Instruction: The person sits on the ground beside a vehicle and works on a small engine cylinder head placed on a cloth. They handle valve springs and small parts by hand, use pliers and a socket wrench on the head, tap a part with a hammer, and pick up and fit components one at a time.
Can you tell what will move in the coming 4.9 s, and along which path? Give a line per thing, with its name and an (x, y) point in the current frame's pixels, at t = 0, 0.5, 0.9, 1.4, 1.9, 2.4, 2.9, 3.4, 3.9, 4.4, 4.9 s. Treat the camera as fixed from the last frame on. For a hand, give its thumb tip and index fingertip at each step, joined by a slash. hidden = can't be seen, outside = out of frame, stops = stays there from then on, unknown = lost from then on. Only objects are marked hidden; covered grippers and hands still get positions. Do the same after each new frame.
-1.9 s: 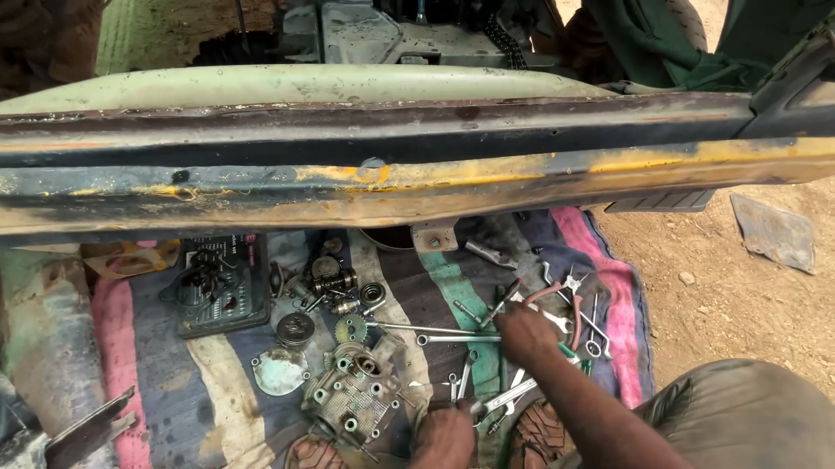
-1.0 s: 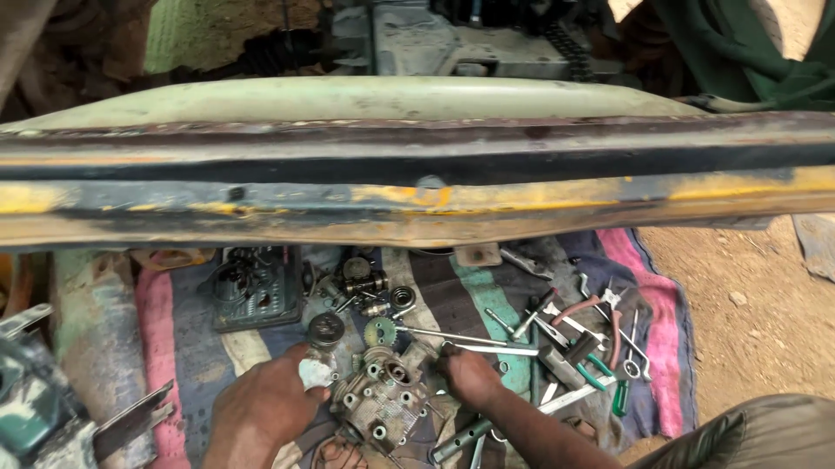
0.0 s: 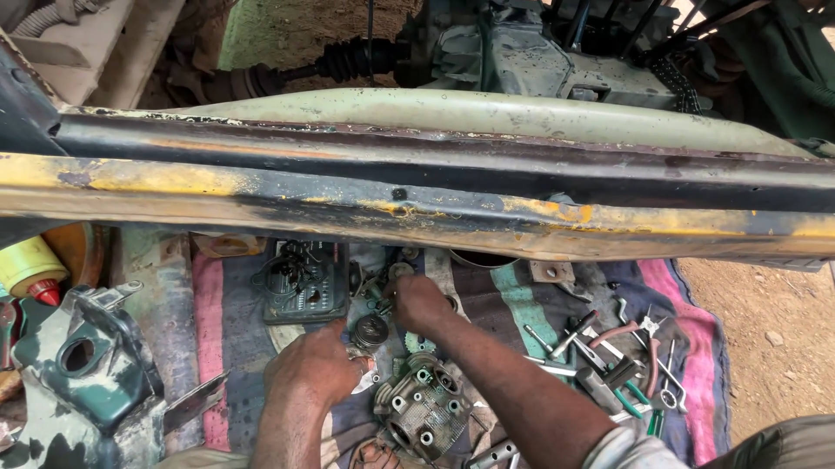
finned metal cylinder head: (424, 408) (424, 408) (424, 408) (424, 408) (435, 407) (410, 395) (455, 389) (430, 396) (416, 397) (419, 388) (420, 403)
tubular socket wrench: (492, 456) (492, 456) (492, 456) (492, 456) (492, 456) (492, 456) (492, 456) (492, 456) (477, 447) (526, 364) (477, 360)
left hand: (374, 364)/(338, 327) (388, 374)/(359, 331) (382, 372)/(363, 324) (381, 367)/(365, 331) (432, 401)/(466, 361) (403, 429)/(454, 393) (485, 435)/(448, 355) (449, 368)/(384, 354) (430, 431)/(430, 356) (446, 432)/(425, 347) (479, 384)/(479, 365)
right hand: (399, 307)/(387, 297) (441, 384)/(437, 376) (444, 377)/(440, 373) (388, 300)/(390, 299) (458, 309)/(454, 302) (556, 376)/(549, 353) (565, 374)/(557, 344) (558, 380)/(551, 355) (508, 444)/(505, 421) (519, 381)/(519, 374) (519, 381)/(501, 355)

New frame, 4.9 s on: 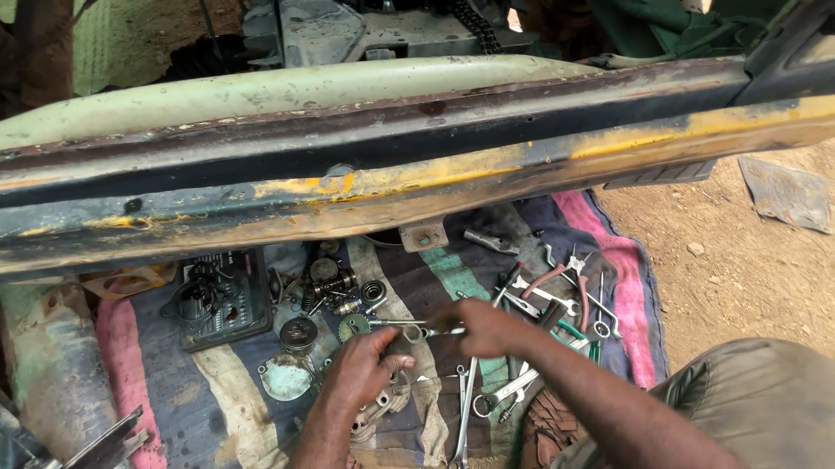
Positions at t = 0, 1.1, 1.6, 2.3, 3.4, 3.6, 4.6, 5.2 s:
tubular socket wrench: (406, 341) (398, 348) (373, 309) hidden (455, 343) stops
small hammer: (549, 320) (435, 334) (497, 289) (526, 311) stops
left hand: (413, 363)/(413, 344) (402, 371)/(407, 347) (382, 310)/(377, 298) (414, 333)/(410, 295) (252, 323)/(234, 299) (251, 329)/(232, 307) (254, 337)/(231, 308) (252, 339)/(232, 308)
right hand: (451, 349)/(431, 329) (432, 359)/(432, 329) (478, 298)/(497, 258) (481, 318)/(479, 281) (432, 360)/(413, 355) (430, 358)/(421, 353) (368, 316)/(364, 314) (392, 324)/(394, 334)

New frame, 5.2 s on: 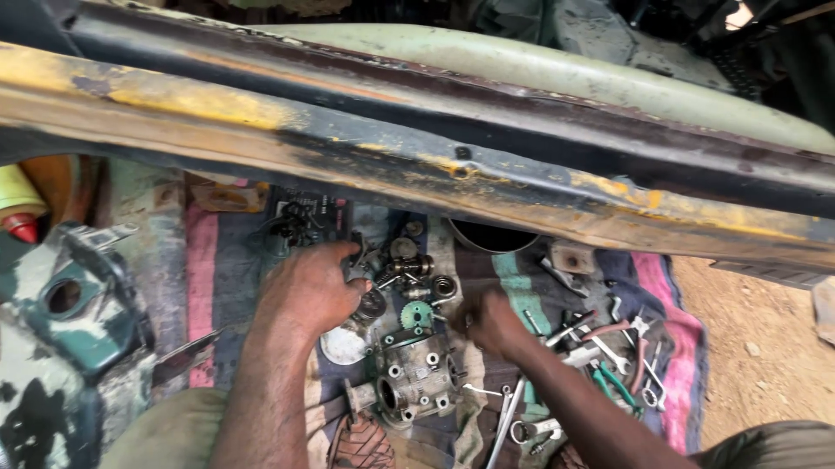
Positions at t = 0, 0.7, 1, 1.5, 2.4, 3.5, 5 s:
dark coiled valve spring: hidden hidden hidden (421, 291) (480, 300) (514, 316) (525, 307)
left hand: (370, 287)/(351, 249) (376, 304)/(356, 261) (372, 302)/(351, 258) (372, 293)/(354, 253) (480, 285)/(496, 275) (512, 332)/(521, 307) (519, 317)/(526, 284)
right hand: (461, 323)/(459, 333) (458, 376)/(460, 377) (508, 334)/(505, 329) (443, 296)/(441, 291) (530, 337)/(517, 325) (544, 334)/(532, 321) (542, 335)/(532, 322)

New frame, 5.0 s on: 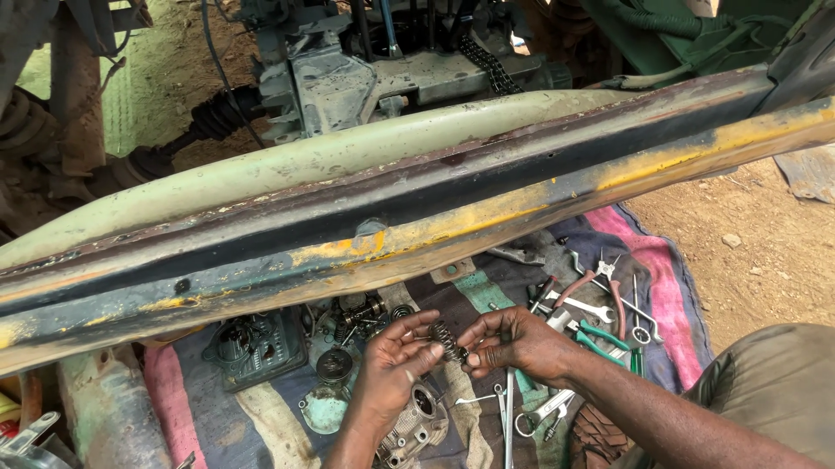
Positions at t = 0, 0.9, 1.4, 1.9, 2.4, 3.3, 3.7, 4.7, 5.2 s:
dark coiled valve spring: (446, 340) (442, 347) (452, 378) (461, 394) (463, 376) (471, 354) hidden hidden hidden
dark coiled valve spring: hidden hidden hidden hidden (349, 332) (448, 389) (461, 372) hidden hidden
left hand: (440, 355)/(437, 318) (435, 354)/(439, 323) (442, 384)/(443, 327) (354, 345)/(350, 323) (344, 326)/(338, 320) (434, 396)/(421, 335) (443, 383)/(431, 330) (384, 383)/(363, 336) (258, 410)/(223, 387)
right hand: (472, 358)/(463, 347) (474, 352)/(464, 341) (467, 375)/(455, 363) (468, 390)/(461, 379) (465, 367)/(461, 363) (451, 375)/(439, 372) (462, 361)/(455, 359) (435, 341)/(444, 338) (337, 337)/(344, 331)

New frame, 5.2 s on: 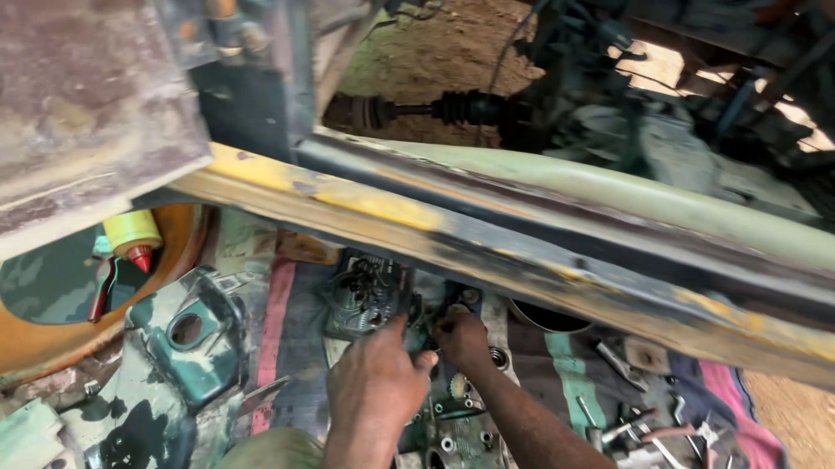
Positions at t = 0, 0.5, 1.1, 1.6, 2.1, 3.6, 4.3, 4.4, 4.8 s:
finned metal cylinder head: (466, 443) (466, 443) (466, 443) (491, 446) (556, 464) (474, 438) stops
left hand: (435, 358)/(398, 318) (421, 359)/(384, 324) (491, 441)/(468, 392) outside/(493, 413) outside/(542, 403) (482, 382)/(451, 381) (483, 387)/(450, 383) (482, 387)/(447, 384) (481, 386)/(442, 378)
right hand: (434, 330)/(440, 329) (418, 329)/(413, 324) outside/(568, 457) outside (583, 407)/(544, 394) (490, 437)/(488, 420) (483, 435)/(481, 419) (480, 440)/(477, 424) (480, 448)/(480, 423)

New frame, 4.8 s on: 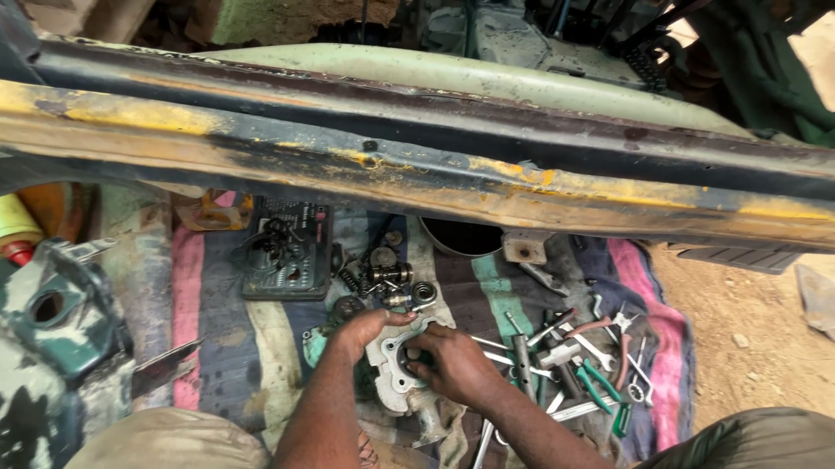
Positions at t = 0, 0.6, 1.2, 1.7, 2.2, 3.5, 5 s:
finned metal cylinder head: (406, 363) (417, 353) (423, 346) (423, 346) (421, 344) (421, 371) (459, 378)
thin engine valve: (412, 356) (506, 339) (479, 339) (468, 326) (455, 323) (431, 370) hidden
left hand: (414, 316)/(387, 319) (416, 308)/(386, 310) (392, 289)/(377, 310) (380, 290)/(358, 293) (415, 358)/(385, 389) (423, 409)/(409, 381) (443, 434)/(419, 360)
right hand: (411, 370)/(411, 349) (510, 339)/(509, 336) (488, 342)/(489, 343) (477, 326)/(469, 311) (472, 315)/(459, 307) (432, 388)/(434, 368) (470, 331)/(465, 309)

